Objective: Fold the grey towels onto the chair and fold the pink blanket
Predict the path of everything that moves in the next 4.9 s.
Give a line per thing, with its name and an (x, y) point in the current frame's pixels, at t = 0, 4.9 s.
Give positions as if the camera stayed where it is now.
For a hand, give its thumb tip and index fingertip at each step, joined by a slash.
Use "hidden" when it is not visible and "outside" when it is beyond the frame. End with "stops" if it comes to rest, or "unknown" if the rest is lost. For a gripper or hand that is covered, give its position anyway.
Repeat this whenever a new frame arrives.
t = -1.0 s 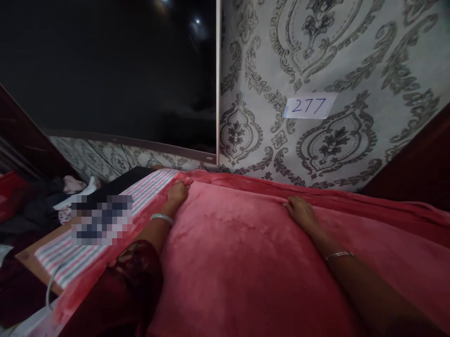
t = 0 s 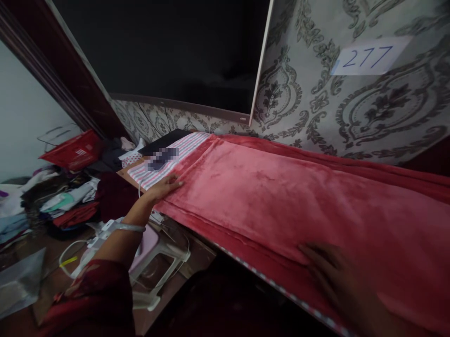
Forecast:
pink fleece blanket: (309, 211) (307, 184)
right hand: (315, 264)/(298, 248) (303, 256)/(297, 240)

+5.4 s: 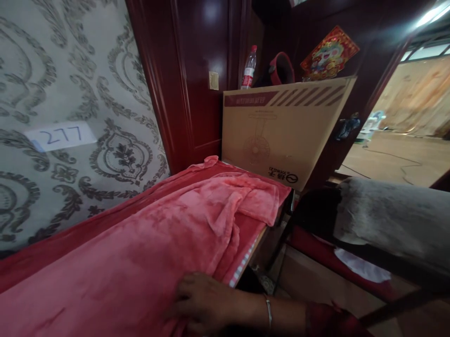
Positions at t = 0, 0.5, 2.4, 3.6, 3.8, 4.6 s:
pink fleece blanket: (134, 262) (175, 242) (151, 257) outside outside outside
right hand: (179, 330)/(162, 318) (243, 223)/(235, 219) (221, 188)/(221, 193) (205, 226)/(201, 226) (195, 189)/(191, 192) (209, 290)/(189, 307)

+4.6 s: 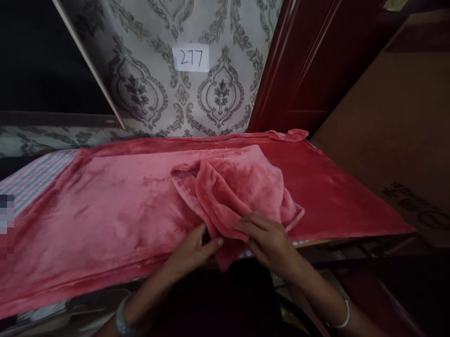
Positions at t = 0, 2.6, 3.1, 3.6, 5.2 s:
pink fleece blanket: (176, 201) (195, 188) (213, 184) (223, 180) (250, 177)
left hand: (226, 239)/(224, 231) (178, 133)/(182, 131) (201, 178)/(203, 172) (258, 219)/(260, 216) unknown
right hand: (250, 231)/(232, 229) (356, 140)/(348, 144) unknown

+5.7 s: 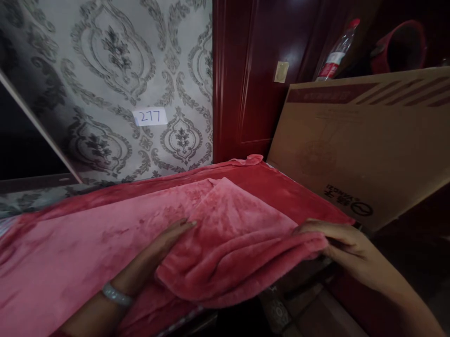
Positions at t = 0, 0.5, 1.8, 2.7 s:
pink fleece blanket: (169, 234) (160, 235) (165, 235) (192, 210)
right hand: (312, 244)/(298, 246) (342, 261)/(329, 248) (351, 268)/(336, 253) (348, 184)/(354, 184)

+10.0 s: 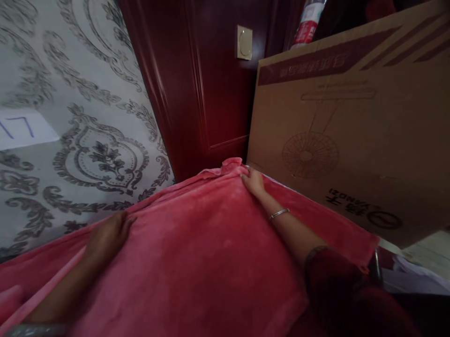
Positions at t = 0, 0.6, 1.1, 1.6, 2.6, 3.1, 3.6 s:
pink fleece blanket: (169, 267) (176, 263) (168, 278) (166, 271) (117, 319) outside outside
left hand: (134, 216)/(130, 224) (146, 216)/(143, 223) (145, 217)/(143, 219) (160, 230)/(162, 233) outside outside outside
right hand: (240, 175)/(240, 173) (238, 178)/(241, 183) (236, 176)/(238, 180) (265, 196)/(265, 200) (311, 235)/(313, 237) (314, 237)/(317, 238) (319, 236)/(319, 239)

